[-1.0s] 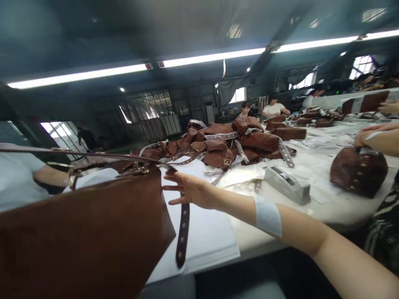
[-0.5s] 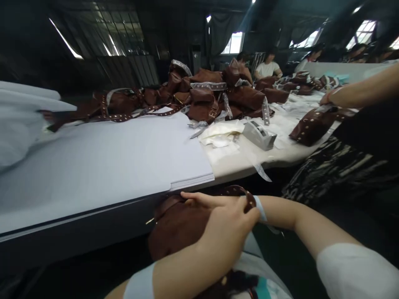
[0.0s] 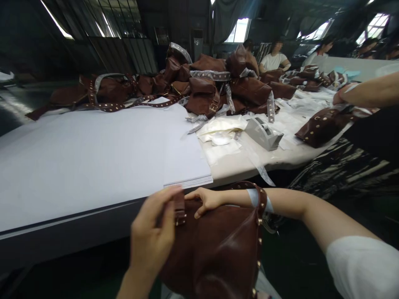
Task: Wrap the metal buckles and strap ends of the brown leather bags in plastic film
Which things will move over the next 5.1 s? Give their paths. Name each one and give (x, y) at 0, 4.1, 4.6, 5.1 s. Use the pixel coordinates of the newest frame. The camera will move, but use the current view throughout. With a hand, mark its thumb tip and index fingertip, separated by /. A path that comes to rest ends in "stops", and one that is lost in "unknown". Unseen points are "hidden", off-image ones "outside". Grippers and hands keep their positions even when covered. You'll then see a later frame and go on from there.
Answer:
brown leather bag with studded strap: (215, 249) hidden hidden (198, 217)

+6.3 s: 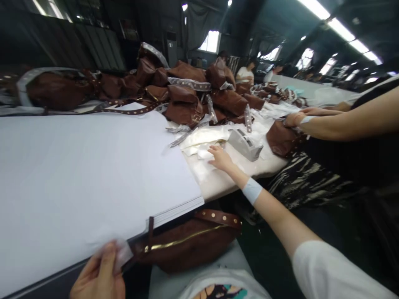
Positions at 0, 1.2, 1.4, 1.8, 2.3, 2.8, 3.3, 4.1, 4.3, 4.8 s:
brown leather bag with studded strap: (190, 243) (205, 246) (207, 245) (210, 237) (210, 239) (210, 240) stops
small clear plastic sleeve: (116, 251) (78, 277) (83, 276) (120, 260) (131, 258) (134, 258) (136, 260) (131, 264) stops
left hand: (115, 246)/(108, 246) (82, 266)/(86, 265) (86, 266)/(94, 262) (134, 255)/(127, 249) (143, 263)/(132, 255) (137, 264)/(135, 257) (138, 264)/(129, 252) (127, 269)/(131, 261) (129, 268)/(131, 265) (134, 278)/(133, 274)
right hand: (210, 153)/(209, 149) (118, 293)/(121, 298) (120, 283)/(123, 291) (141, 268)/(138, 271) (144, 262)/(141, 251) (149, 257)/(147, 256) (147, 266)/(138, 265) (138, 278)/(143, 258) (138, 275)/(140, 264) (142, 263)/(141, 269)

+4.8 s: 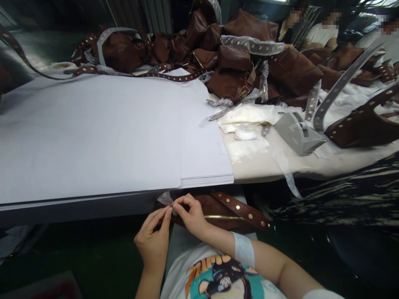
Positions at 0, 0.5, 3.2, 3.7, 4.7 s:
brown leather bag with studded strap: (226, 213) (224, 211) (215, 207) (219, 213) (223, 207)
small clear plastic sleeve: (166, 200) (167, 200) (174, 195) (171, 196) (168, 203)
piece of clear tape: hidden hidden hidden (175, 193) (171, 202)
left hand: (169, 212)/(168, 209) (169, 205)/(166, 203) (174, 196)/(168, 195) (175, 198)/(172, 197) (172, 207)/(168, 206)

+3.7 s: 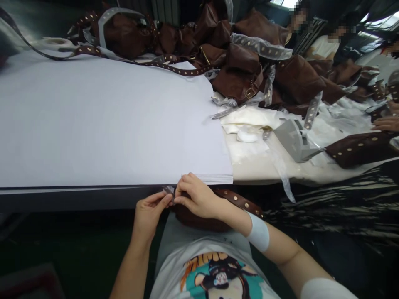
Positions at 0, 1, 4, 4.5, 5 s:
brown leather bag with studded strap: (215, 213) (219, 207) hidden (239, 195) (239, 195)
piece of clear tape: (175, 190) (169, 199) hidden hidden hidden
left hand: (174, 196)/(170, 194) (169, 204)/(165, 203) unknown
right hand: (174, 199)/(179, 200) (171, 204)/(169, 200) unknown

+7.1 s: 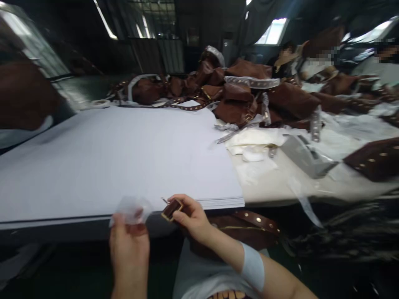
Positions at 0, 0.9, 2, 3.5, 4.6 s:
wide translucent plastic sleeve: (131, 211) (121, 220) (120, 231) (110, 241) (139, 231)
left hand: (113, 218)/(118, 211) (117, 220)/(122, 218) (110, 234)/(116, 227) (106, 239)/(114, 233) (169, 241)/(150, 233)
right hand: (170, 218)/(166, 203) (154, 228)/(159, 208) (150, 243)/(144, 223) (136, 231)/(149, 240) (170, 228)/(172, 219)

